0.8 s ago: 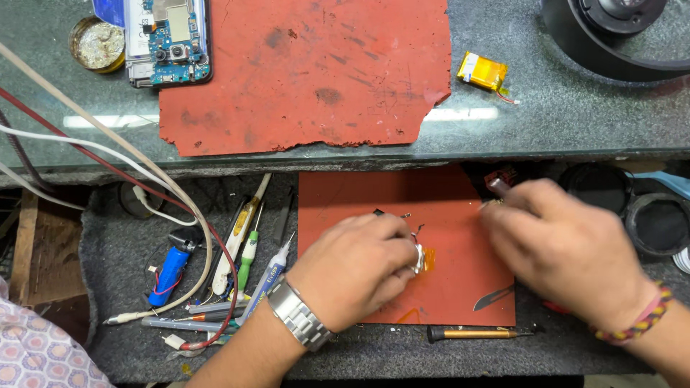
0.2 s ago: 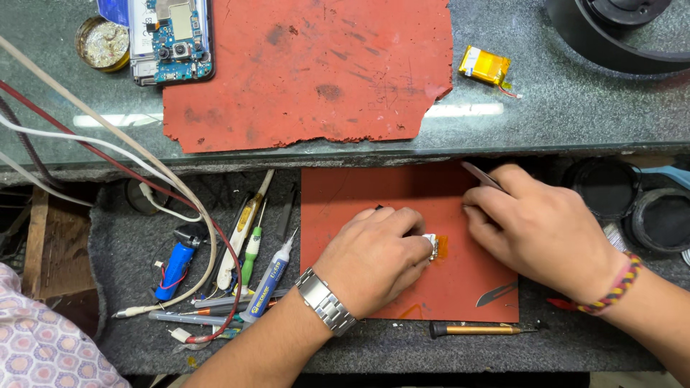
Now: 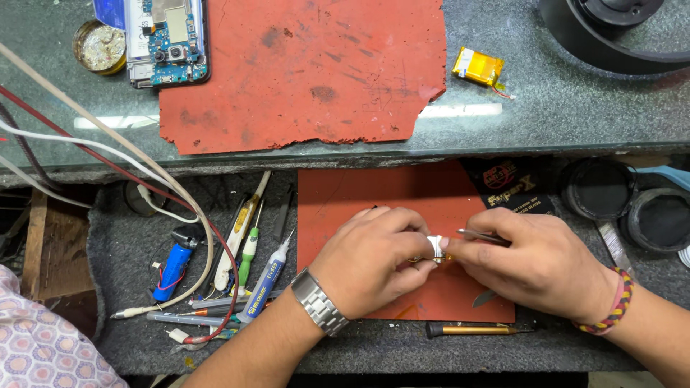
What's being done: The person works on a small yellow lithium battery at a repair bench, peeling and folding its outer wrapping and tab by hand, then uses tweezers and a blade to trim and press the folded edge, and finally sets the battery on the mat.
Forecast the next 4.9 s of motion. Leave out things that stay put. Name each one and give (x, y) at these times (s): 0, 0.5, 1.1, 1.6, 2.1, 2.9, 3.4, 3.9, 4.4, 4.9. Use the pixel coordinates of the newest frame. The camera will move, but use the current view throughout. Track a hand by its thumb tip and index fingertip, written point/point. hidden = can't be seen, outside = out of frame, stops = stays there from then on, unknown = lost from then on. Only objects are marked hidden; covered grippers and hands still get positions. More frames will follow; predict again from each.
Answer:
small silver lithium battery with yellow tape: (437, 249) (461, 252) (465, 251) (466, 258) (465, 252) (467, 250) (460, 242) (458, 238) (448, 237) (460, 245)
metal tweezers: (483, 236) (529, 259) (528, 255) (517, 245) (523, 261) (537, 259) (518, 272) (520, 249) (509, 252) (509, 288)
left hand: (428, 268)/(428, 256) (446, 270)/(442, 268) (446, 268)/(446, 262) (444, 270)/(449, 261) (444, 256)/(450, 253) (443, 254)/(449, 250) (439, 246)/(451, 242) (441, 258)/(446, 245) (440, 262)/(446, 245) (442, 263)/(447, 254)
right hand: (465, 262)/(455, 246) (475, 265)/(479, 257) (476, 264)/(482, 251) (473, 257)/(483, 248) (472, 262)/(479, 242) (475, 258)/(489, 247) (474, 262)/(472, 241) (487, 257)/(479, 240) (465, 264)/(470, 255) (483, 279)/(469, 259)

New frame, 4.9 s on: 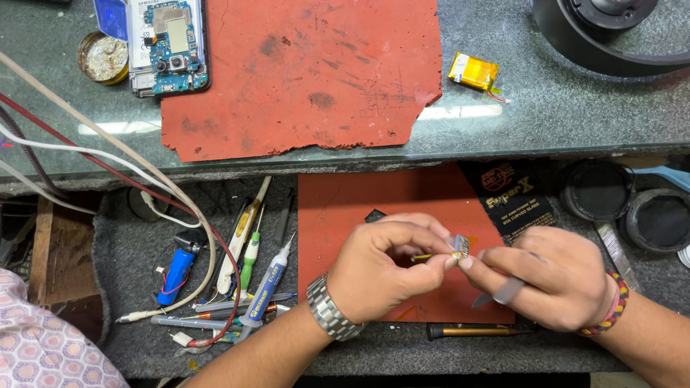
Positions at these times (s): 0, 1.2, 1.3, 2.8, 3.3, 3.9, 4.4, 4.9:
small silver lithium battery with yellow tape: (459, 247) (437, 227) stops
metal tweezers: (509, 289) (518, 212) (518, 213) (492, 213) (500, 203) (505, 197) (498, 199) (499, 197)
left hand: (442, 265)/(447, 255) (237, 251)/(230, 233) (234, 260)/(227, 243) (26, 192)/outside outside unknown
right hand: (484, 280)/(469, 261) (490, 233)/(480, 217) (492, 235)/(480, 218) (476, 244)/(462, 231) (491, 236)/(475, 221) (496, 231)/(480, 219) (488, 234)/(472, 222) (485, 230)/(470, 218)

